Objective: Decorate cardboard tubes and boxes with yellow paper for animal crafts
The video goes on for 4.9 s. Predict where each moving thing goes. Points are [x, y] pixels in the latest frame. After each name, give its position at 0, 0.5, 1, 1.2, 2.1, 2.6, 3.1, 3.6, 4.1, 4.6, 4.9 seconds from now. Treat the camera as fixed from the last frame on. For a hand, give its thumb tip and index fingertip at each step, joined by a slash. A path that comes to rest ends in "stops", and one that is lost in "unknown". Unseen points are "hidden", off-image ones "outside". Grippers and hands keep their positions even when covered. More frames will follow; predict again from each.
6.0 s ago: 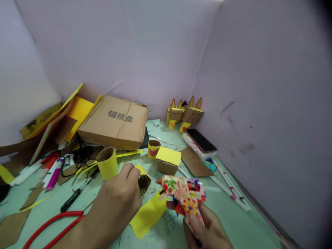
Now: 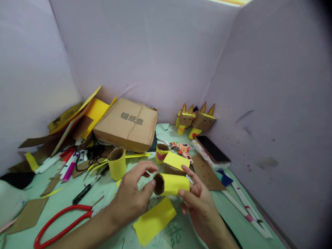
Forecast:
narrow yellow-covered cardboard tube: [172, 185] [171, 184] [174, 182] [173, 186] [168, 185] [173, 184] [169, 189] [141, 167] [142, 170] stops
rectangular yellow paper piece: [155, 221] [155, 221] [155, 221] [155, 221] [155, 221] [155, 221] [155, 221] [155, 221] [156, 216] [168, 228] [170, 211]
left hand: [153, 180]/[158, 175] [160, 189]/[156, 194] [154, 189]/[155, 176] [157, 190]/[156, 193] [161, 190]/[164, 190] [158, 190]/[162, 190] [159, 204]/[163, 161] [150, 171]/[144, 158] [139, 192]/[128, 164] [158, 217]/[160, 206] [162, 220]/[165, 229]
right hand: [178, 187]/[182, 167] [173, 188]/[186, 168] [178, 186]/[187, 168] [173, 191]/[186, 172] [179, 190]/[183, 171] [181, 189]/[189, 175] [184, 189]/[183, 175] [185, 188]/[186, 187] [167, 210]/[173, 211] [168, 202]/[170, 206] [169, 200]/[168, 208]

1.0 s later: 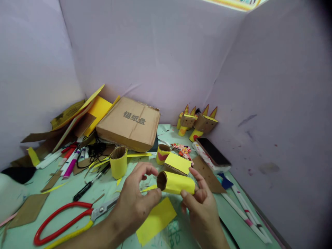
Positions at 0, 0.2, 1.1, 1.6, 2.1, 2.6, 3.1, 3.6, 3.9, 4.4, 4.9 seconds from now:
narrow yellow-covered cardboard tube: [176, 183] [175, 186] [170, 186] [175, 185] [171, 189] [143, 167] [143, 170] stops
rectangular yellow paper piece: [157, 221] [157, 221] [157, 221] [157, 221] [157, 221] [157, 221] [157, 216] [170, 228] [172, 211] [168, 198] [164, 200]
left hand: [156, 189]/[157, 176] [160, 190]/[158, 193] [163, 191]/[166, 190] [161, 190]/[164, 190] [162, 204]/[167, 161] [152, 171]/[146, 158] [141, 191]/[131, 163] [158, 217]/[161, 207] [163, 220]/[165, 229] [165, 215]/[159, 209] [167, 209]/[157, 217]
right hand: [179, 187]/[189, 169] [175, 192]/[188, 173] [181, 191]/[184, 172] [183, 190]/[190, 176] [186, 190]/[185, 177] [187, 189]/[187, 188] [168, 210]/[173, 212] [169, 203]/[171, 206] [171, 201]/[168, 208] [164, 213]/[165, 208] [160, 218]/[162, 219]

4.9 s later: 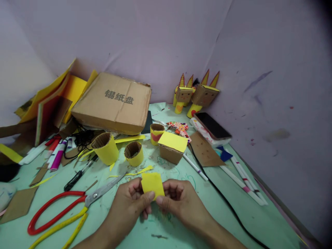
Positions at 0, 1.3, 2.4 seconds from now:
rectangular yellow paper piece: [153, 185] [164, 187] [163, 189]
left hand: [160, 191]/[151, 198] [165, 191]/[164, 203] [164, 192]/[161, 202]
right hand: [152, 200]/[156, 199] [163, 192]/[160, 184] [162, 190]/[158, 188]

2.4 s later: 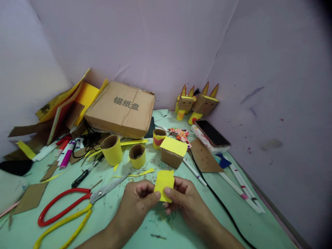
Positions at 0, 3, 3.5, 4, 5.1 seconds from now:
rectangular yellow paper piece: [164, 185] [194, 169] [192, 171] stops
red and yellow handled scissors: [91, 199] hidden [158, 190] stops
right hand: [163, 189]/[159, 189] [189, 173]/[185, 174] [187, 174]/[184, 176] [188, 175]/[185, 177] [189, 175]/[186, 178]

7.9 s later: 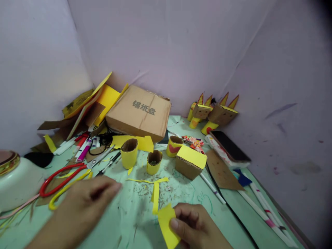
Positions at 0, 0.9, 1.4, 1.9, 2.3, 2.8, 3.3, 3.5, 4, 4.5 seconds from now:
rectangular yellow paper piece: [168, 225] [114, 204] [96, 173] stops
narrow yellow paper strip: [156, 198] hidden hidden outside [185, 248] [177, 207] [187, 227] [187, 224] [183, 202] [183, 203]
small cardboard box with yellow top: [190, 163] [190, 163] [190, 163] [187, 192] stops
right hand: [169, 220]/[168, 231] [108, 210]/[108, 201] [189, 168]/[206, 145] [190, 213]/[193, 161] [214, 244]/[198, 245] [211, 208]/[218, 231] [211, 217]/[203, 236] [207, 217]/[205, 227] [208, 198]/[215, 215] [203, 196]/[213, 211]

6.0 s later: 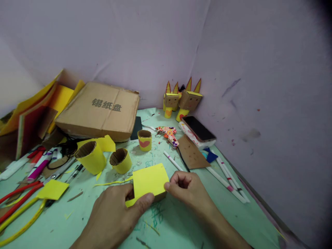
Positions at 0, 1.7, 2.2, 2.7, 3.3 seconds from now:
right hand: [164, 184]/[174, 192] [173, 188]/[173, 192] [172, 185]/[173, 190] [166, 182]/[173, 186] [161, 184]/[171, 185]

